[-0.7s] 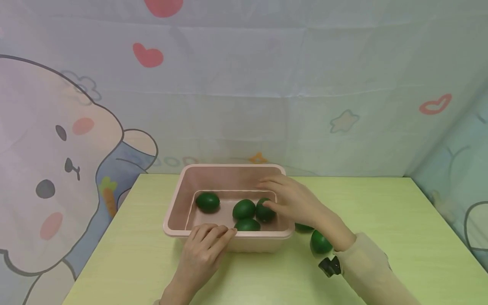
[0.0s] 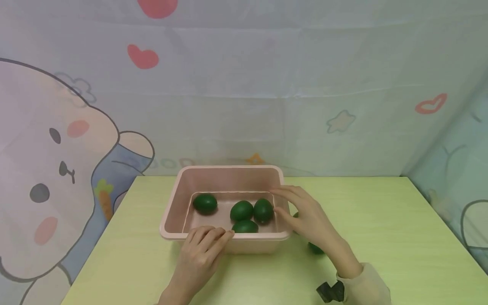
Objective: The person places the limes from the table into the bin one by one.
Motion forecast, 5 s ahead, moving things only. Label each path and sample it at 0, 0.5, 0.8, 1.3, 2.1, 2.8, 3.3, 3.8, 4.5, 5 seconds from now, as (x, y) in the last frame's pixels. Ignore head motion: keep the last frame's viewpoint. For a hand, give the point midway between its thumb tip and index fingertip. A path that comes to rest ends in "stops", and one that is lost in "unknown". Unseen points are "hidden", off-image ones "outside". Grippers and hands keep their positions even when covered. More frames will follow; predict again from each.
green lime: (316, 247) (316, 247) (316, 247) (316, 247) (316, 247) (326, 242) (326, 242) (327, 243) (326, 243) (327, 238)
right hand: (270, 197) (282, 206) (292, 212) (303, 220) (313, 228) (313, 229) (313, 230) (313, 230) (314, 230) (316, 227)

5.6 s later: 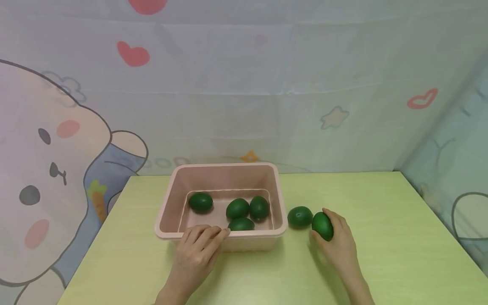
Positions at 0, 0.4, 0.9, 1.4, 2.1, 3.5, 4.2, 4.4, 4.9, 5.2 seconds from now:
green lime: (323, 225) (321, 217) (319, 210) (320, 206) (312, 196) (287, 182) (268, 180) (262, 178) (246, 178) (235, 179)
right hand: (312, 216) (311, 209) (308, 203) (307, 199) (300, 189) (275, 178) (256, 176) (251, 177) (237, 177) (228, 180)

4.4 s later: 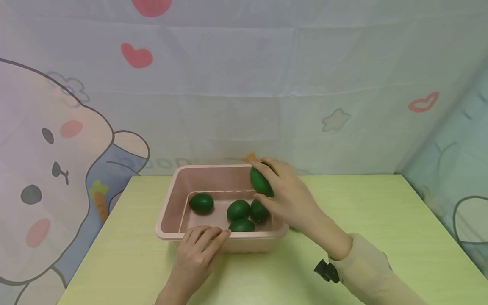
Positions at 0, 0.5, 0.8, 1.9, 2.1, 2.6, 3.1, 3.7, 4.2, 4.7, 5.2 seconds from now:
green lime: (263, 180) (247, 180) (237, 180) (217, 194) (213, 197) (210, 203) (218, 213) stops
right hand: (252, 178) (239, 179) (229, 181) (215, 196) (212, 199) (210, 203) (215, 200) (220, 189) (225, 187) (231, 185) (240, 182)

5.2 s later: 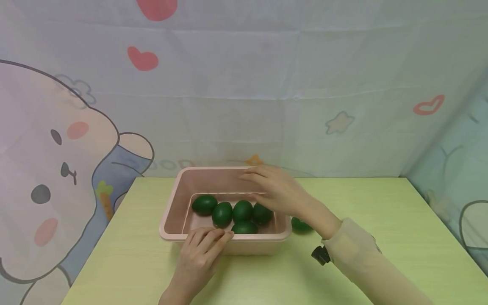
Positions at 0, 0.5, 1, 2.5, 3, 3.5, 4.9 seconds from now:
right hand: (243, 184) (254, 185) (270, 186) (293, 204) (292, 209) (291, 214) (291, 218)

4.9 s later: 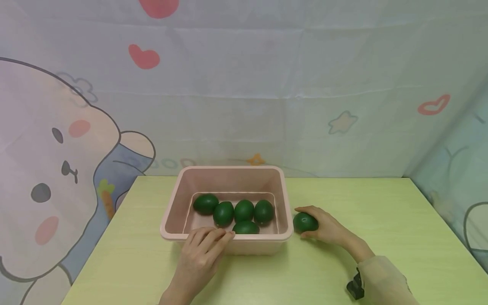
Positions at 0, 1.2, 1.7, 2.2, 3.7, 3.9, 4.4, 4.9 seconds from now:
green lime: (306, 223) (307, 224) (309, 222) (311, 220) (308, 206) (307, 205) (304, 202) (298, 200)
right hand: (293, 218) (295, 221) (297, 218) (299, 215) (295, 204) (295, 202) (292, 200) (287, 198)

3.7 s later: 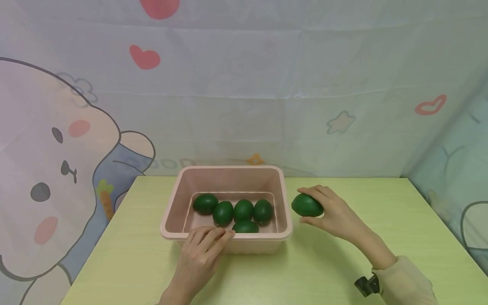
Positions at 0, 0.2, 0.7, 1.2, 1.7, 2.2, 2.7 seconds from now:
green lime: (307, 205) (306, 204) (303, 200) (298, 198) (288, 194) (275, 188) hidden
right hand: (294, 203) (294, 202) (291, 199) (286, 197) (277, 193) (264, 188) unknown

